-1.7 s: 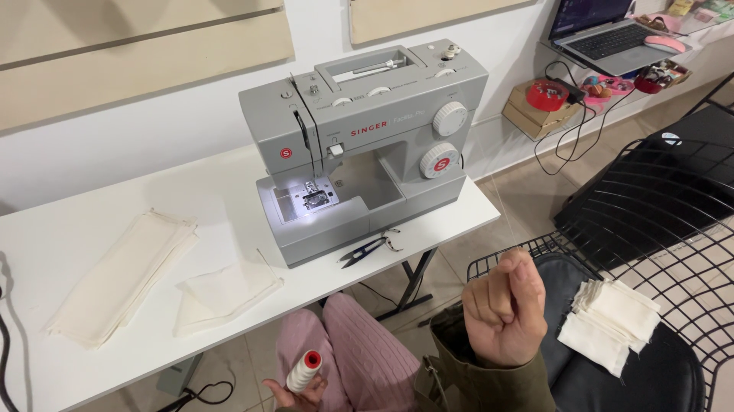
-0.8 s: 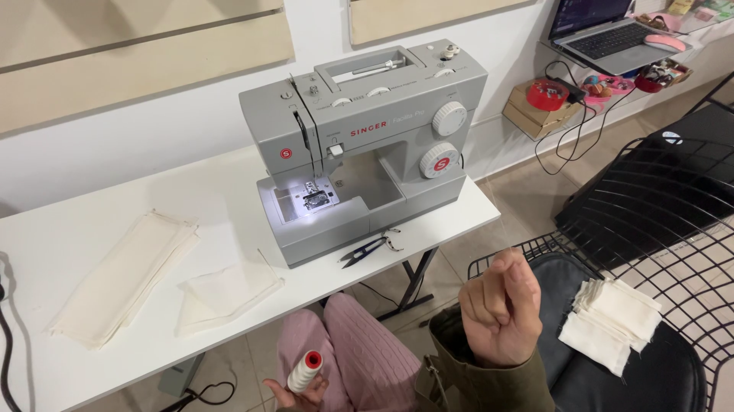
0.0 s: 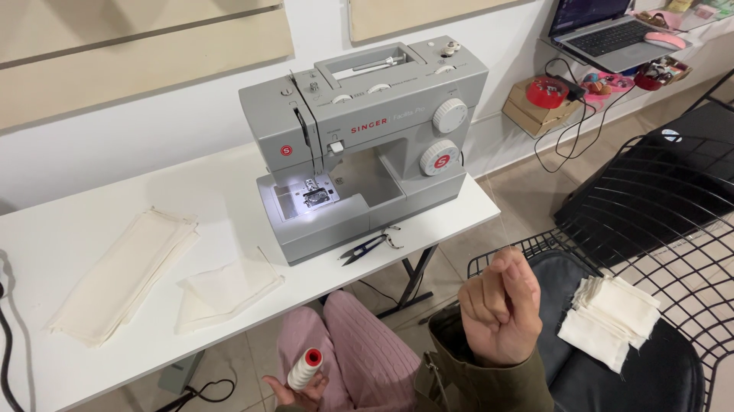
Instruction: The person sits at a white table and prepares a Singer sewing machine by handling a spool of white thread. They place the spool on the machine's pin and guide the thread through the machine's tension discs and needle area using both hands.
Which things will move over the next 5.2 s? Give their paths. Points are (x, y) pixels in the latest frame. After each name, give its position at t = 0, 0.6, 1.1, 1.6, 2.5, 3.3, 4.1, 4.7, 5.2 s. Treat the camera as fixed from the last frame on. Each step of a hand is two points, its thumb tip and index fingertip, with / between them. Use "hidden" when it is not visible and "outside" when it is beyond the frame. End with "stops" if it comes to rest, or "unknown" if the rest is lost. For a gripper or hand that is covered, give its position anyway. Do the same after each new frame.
white thread cone with red core: (305, 368) (304, 369) (303, 369) (303, 368) (304, 368) (321, 363) (355, 339) (294, 346) (293, 346)
black thread snips: (365, 248) (365, 248) (365, 248) (365, 248) (365, 248) (365, 248) (365, 248) (352, 254) (375, 275)
left hand: (260, 377)/(305, 355) (260, 377)/(306, 356) (260, 376)/(305, 354) (260, 375)/(307, 352) (261, 374)/(308, 355) (273, 383)/(321, 363) (364, 351)/(346, 311) (317, 346)/(298, 315) (304, 343)/(296, 311)
right hand: (515, 268)/(497, 265) (513, 268)/(496, 267) (524, 272)/(500, 270) (530, 263)/(504, 269) (530, 271)/(505, 281) (444, 291)/(426, 287) (359, 350)/(359, 319) (377, 251)/(367, 242) (380, 275)/(375, 272)

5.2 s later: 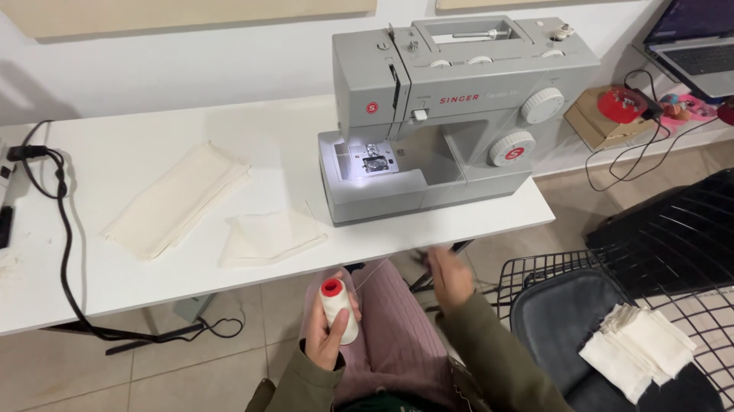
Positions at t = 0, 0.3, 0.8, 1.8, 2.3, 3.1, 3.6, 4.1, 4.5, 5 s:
white thread cone with red core: (337, 309) (351, 310) (368, 320) (596, 396) (599, 385) hidden hidden hidden hidden hidden
black thread snips: (425, 259) (393, 301) (428, 320) (632, 405) hidden hidden hidden hidden hidden hidden
small bobbin of white thread: (559, 34) (559, 34) (559, 34) (559, 34) (559, 34) (552, 37) (563, 29) (583, 6) (540, 57) (493, 114)
left hand: (347, 309)/(341, 275) (354, 312)/(354, 279) (372, 321)/(372, 290) (428, 361)/(428, 311) (422, 348)/(428, 315) (420, 302)/(431, 299) (430, 304)/(439, 297) (439, 281)/(451, 256) (432, 241)/(405, 175) (403, 207)/(384, 171)
right hand: (426, 259)/(421, 255) (398, 293)/(391, 304) (404, 327)/(401, 306) (620, 403)/(622, 396) (628, 328)/(633, 318) (549, 51)/(548, 36) (553, 43)/(555, 32) (569, 23)/(577, 11) (430, 209)/(413, 201) (449, 187)/(443, 182)

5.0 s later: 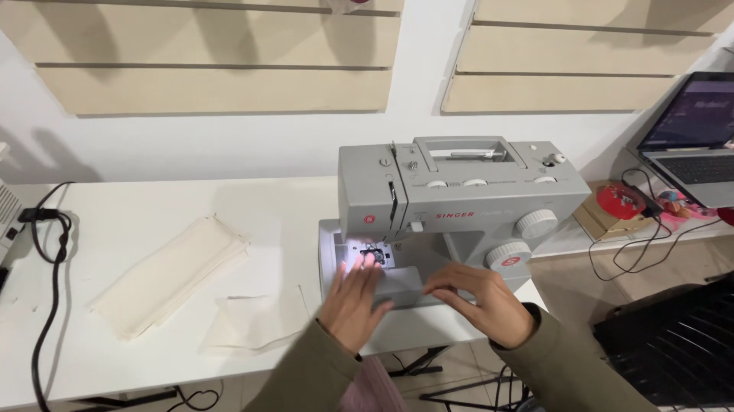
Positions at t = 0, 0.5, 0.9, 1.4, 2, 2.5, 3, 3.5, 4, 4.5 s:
small bobbin of white thread: (486, 224) (442, 270) (453, 283) (437, 281) (368, 254) (365, 254) (371, 248) stops
clear plastic bobbin cover: hidden hidden hidden hidden hidden hidden hidden hidden (427, 249) (386, 257)
left hand: (391, 303)/(375, 264) (419, 290)/(417, 256) (425, 294)/(427, 259) (429, 303)/(431, 271) (354, 270)/(352, 267) (348, 276)/(351, 269) (326, 257)/(321, 236) (272, 185)/(275, 176) (268, 216)/(266, 191) (352, 285)/(354, 247)
right hand: (436, 298)/(431, 291) (443, 279)/(438, 263) (450, 292)/(446, 276) (444, 287)/(441, 269) (377, 265)/(373, 257) (389, 265)/(371, 254) (418, 265)/(405, 247) (440, 248)/(436, 232) (434, 253)/(426, 241) (391, 265)/(391, 252)

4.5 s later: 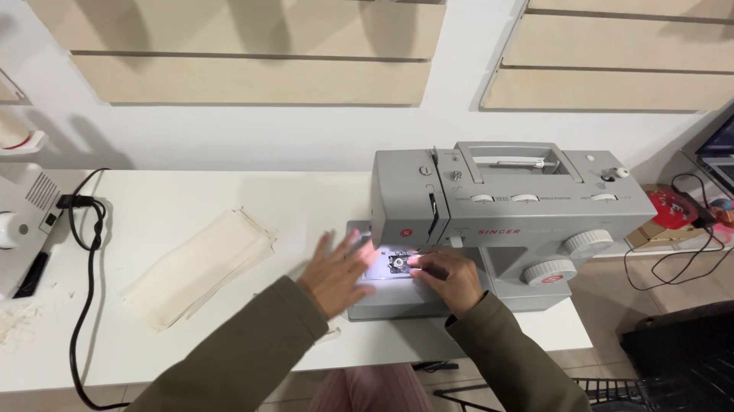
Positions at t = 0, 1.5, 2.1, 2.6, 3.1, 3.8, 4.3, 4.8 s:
clear plastic bobbin cover: (411, 264) (400, 262) (400, 259) (397, 258) (402, 265) stops
left hand: (374, 292)/(377, 252) (367, 302)/(367, 256) (388, 324)/(390, 276) (386, 321)/(388, 275) (363, 243)/(365, 241) (294, 210)/(296, 211) (64, 205)/(70, 210) outside
right hand: (415, 273)/(417, 260) (406, 274)/(395, 261) (407, 281)/(417, 256) (405, 282)/(405, 261) (402, 281)/(400, 264) (404, 284)/(402, 263) (415, 292)/(409, 271) (416, 288)/(410, 275)

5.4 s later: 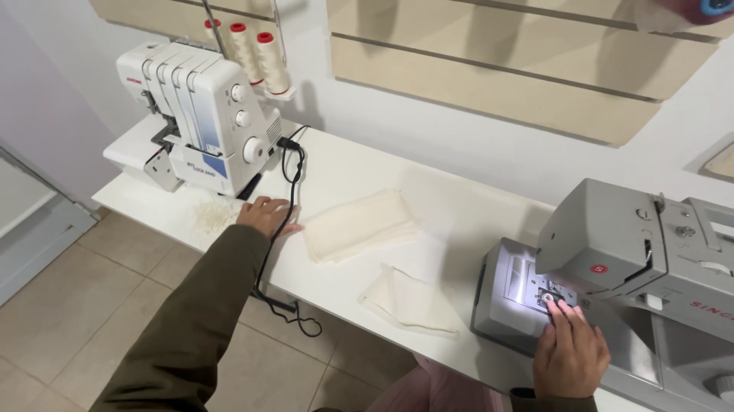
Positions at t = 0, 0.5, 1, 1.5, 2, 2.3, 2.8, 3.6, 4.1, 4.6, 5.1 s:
left hand: (295, 233)/(293, 213) (270, 220)/(283, 212) (360, 254)/(383, 245) outside outside outside outside outside outside outside outside
right hand: (552, 326)/(555, 302) (557, 325)/(561, 302) outside outside outside outside outside outside outside outside outside

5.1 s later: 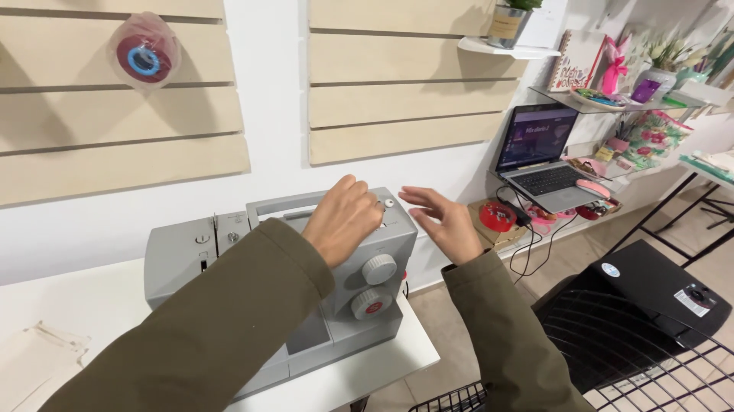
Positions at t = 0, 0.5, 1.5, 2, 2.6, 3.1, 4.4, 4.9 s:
left hand: (364, 215)/(361, 222) (364, 230)/(360, 238) (209, 200)/(214, 192) (197, 213)/(203, 215) (185, 266)/(195, 265) (228, 342)/(238, 323) (181, 277)/(186, 285) (242, 373)/(242, 365)
right hand: (413, 214)/(403, 190) (407, 196)/(394, 188) (250, 197)/(247, 194) (258, 221)/(245, 213) (245, 219)/(226, 208) (300, 273)/(285, 252) (425, 199)/(418, 205) (311, 313)/(303, 303)

